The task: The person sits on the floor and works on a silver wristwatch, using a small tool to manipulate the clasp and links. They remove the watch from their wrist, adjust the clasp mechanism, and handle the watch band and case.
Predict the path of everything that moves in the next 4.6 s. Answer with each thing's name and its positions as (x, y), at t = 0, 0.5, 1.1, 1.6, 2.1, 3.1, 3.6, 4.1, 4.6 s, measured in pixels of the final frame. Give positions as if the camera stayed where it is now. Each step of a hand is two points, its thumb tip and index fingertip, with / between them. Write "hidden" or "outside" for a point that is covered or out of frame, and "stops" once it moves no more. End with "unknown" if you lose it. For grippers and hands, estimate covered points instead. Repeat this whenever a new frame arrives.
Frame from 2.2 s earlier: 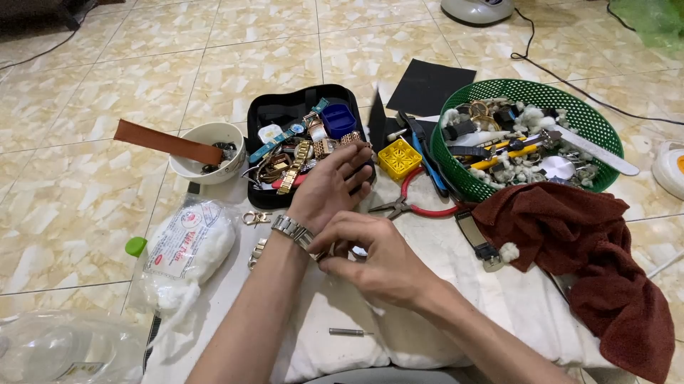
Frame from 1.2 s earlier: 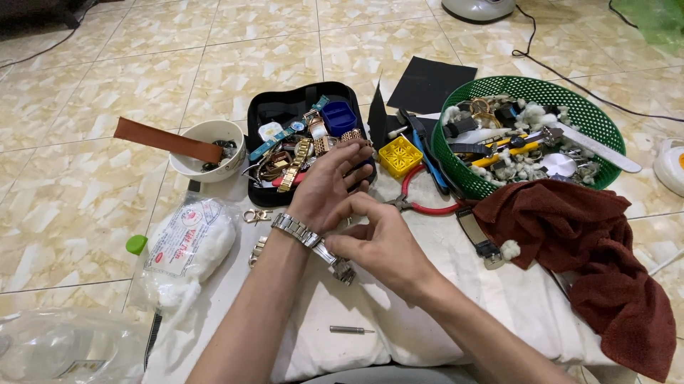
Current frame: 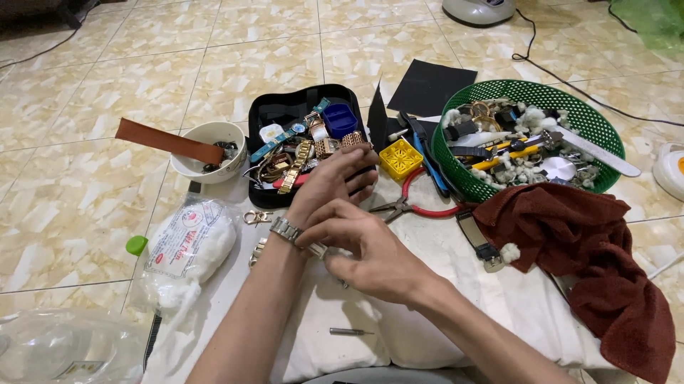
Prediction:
silver metal watch band: (295, 235) (292, 233) (293, 234) (294, 236) (294, 236) (299, 237) (302, 248) (309, 253) (297, 245)
left hand: (361, 150)/(366, 146) (352, 147)/(361, 144) (355, 150)/(362, 145) (360, 155)/(366, 152) (366, 158)/(372, 155) stops
right hand: (334, 259)/(301, 244) (329, 249)/(299, 241) (325, 254)/(300, 244) (321, 246)/(302, 248) (325, 250)/(301, 246) (311, 256)/(308, 231) (323, 262)/(318, 253) (324, 255)/(310, 248) (315, 286)/(299, 248)

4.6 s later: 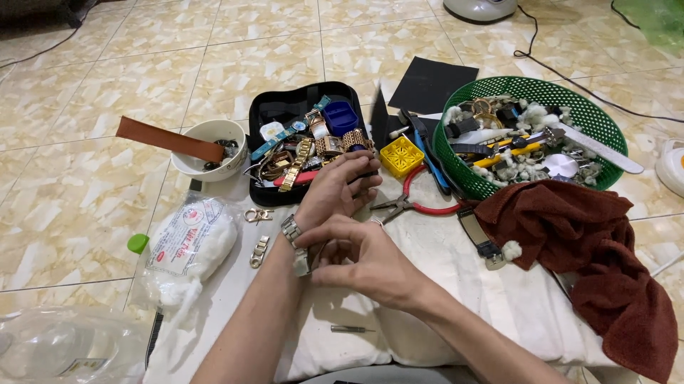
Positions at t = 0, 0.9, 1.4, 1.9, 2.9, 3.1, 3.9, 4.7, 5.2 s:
silver metal watch band: (297, 243) (300, 235) (303, 237) (305, 235) (299, 231) (299, 230) (300, 232) (297, 226) (297, 225)
left hand: (367, 158)/(370, 154) (367, 161)/(371, 156) (367, 161)/(370, 156) (363, 161)/(366, 158) (327, 134)/(330, 130) (328, 131)/(333, 128) (329, 126)/(342, 124) (323, 110)/(330, 107) (319, 116)/(327, 114)
right hand: (316, 284)/(300, 246) (305, 248)/(311, 240) (310, 240)/(314, 230) (311, 243)/(319, 237) (304, 250)/(328, 232) (306, 247)/(319, 236) (323, 254)/(327, 247) (317, 237)/(314, 229) (305, 236)/(309, 231)

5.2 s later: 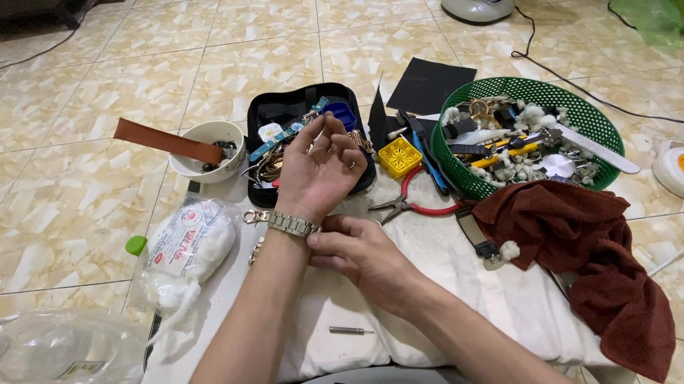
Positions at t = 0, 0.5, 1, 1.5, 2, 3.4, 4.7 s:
silver metal watch band: (295, 226) (293, 228) (279, 205) (290, 231) (293, 229) (299, 232) (287, 225)
left hand: (318, 118)/(326, 115) (321, 128)/(328, 126) (373, 154)/(379, 151) (336, 130)/(343, 126) (326, 132)/(330, 129) (339, 105)/(349, 98) (307, 103)/(314, 90)
right hand: (303, 238)/(307, 232) (303, 243)/(313, 244) (286, 207)/(291, 209) (309, 237)/(315, 235) (322, 246)/(325, 240) (320, 255)/(313, 219) (313, 239)/(297, 228)

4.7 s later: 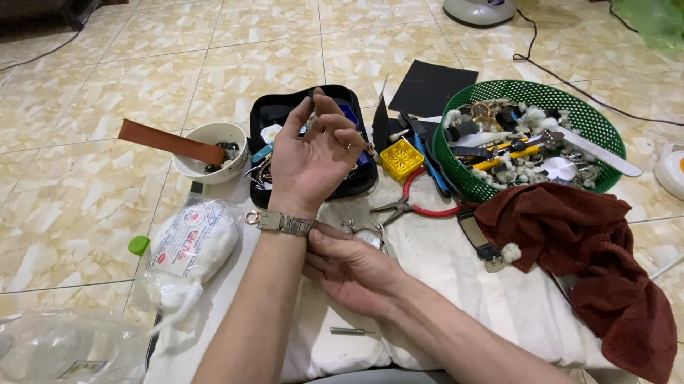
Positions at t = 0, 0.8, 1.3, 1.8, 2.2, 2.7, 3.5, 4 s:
silver metal watch band: (287, 224) (319, 245) (322, 251) (300, 239) (286, 236) (310, 211) (336, 206) (347, 196)
left hand: (308, 101)/(315, 89) (406, 164)/(410, 161) (412, 157)/(417, 151) (342, 121)/(352, 115) (322, 126)/(329, 126) (342, 148)/(355, 151) (348, 197)/(346, 199) (328, 185)/(332, 180)
right hand: (314, 237)/(298, 227) (320, 224)/(296, 230) (321, 230)/(293, 234) (327, 222)/(302, 230) (313, 244)/(304, 246) (343, 201)/(336, 205) (352, 198)/(350, 201) (365, 193)/(362, 195)

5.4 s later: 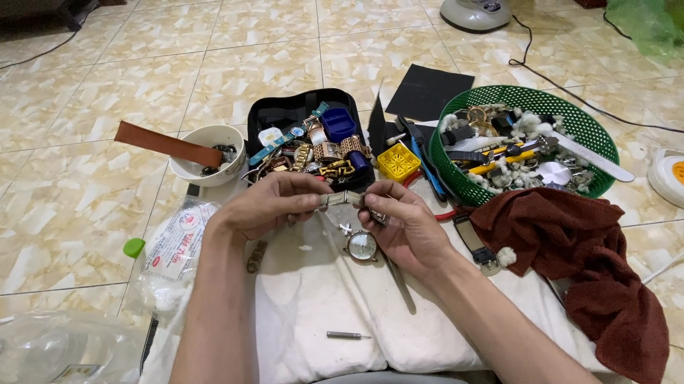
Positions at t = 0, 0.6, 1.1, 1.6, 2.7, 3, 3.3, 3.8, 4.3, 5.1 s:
left hand: (319, 204)/(330, 195) (325, 214)/(337, 199) (329, 207)/(334, 194) (330, 208)/(332, 192) (331, 202)/(339, 189) (325, 204)/(337, 187) (323, 205)/(332, 188) (316, 201)/(326, 186) (315, 204)/(327, 182) (334, 226)/(354, 197)
right hand: (368, 197)/(371, 187) (374, 201)/(375, 191) (380, 195)/(374, 181) (380, 195)/(369, 184) (381, 203)/(370, 190) (381, 204)/(371, 190) (380, 207)/(371, 193) (375, 205)/(366, 186) (378, 198)/(372, 181) (379, 196)/(378, 172)

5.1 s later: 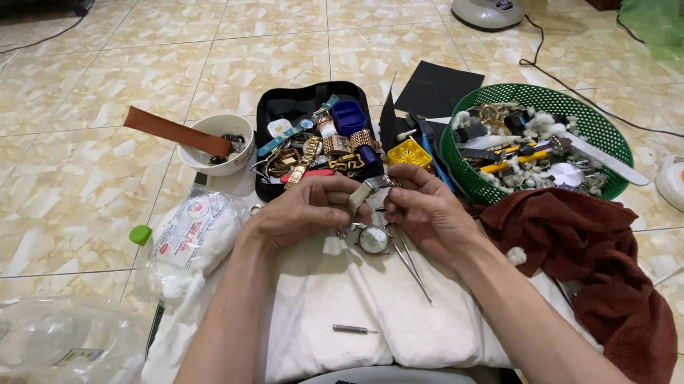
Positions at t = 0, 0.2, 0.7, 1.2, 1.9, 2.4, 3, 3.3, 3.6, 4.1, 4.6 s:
silver metal watch band: (366, 189) (372, 199) (351, 238) (344, 229) (318, 226) (308, 226) (318, 232) (311, 237) (301, 249) (292, 245) (289, 249)
left hand: (347, 222)/(367, 193) (353, 215)/(382, 188) (423, 260)/(461, 249) (426, 168)/(416, 157) (382, 167)/(379, 167) (378, 185)/(383, 173) (371, 178)/(373, 171) (372, 181)/(377, 174) (372, 178)/(377, 175) (372, 175)/(378, 175) (365, 175)/(373, 174)
right hand: (393, 193)/(391, 169) (386, 184)/(377, 164) (334, 211)/(320, 205) (357, 217)/(351, 217) (326, 223)/(310, 204) (324, 241)/(308, 238) (339, 249)/(337, 247) (331, 252)/(329, 248) (317, 252)/(314, 252) (296, 248)/(292, 234) (297, 253)/(294, 242)

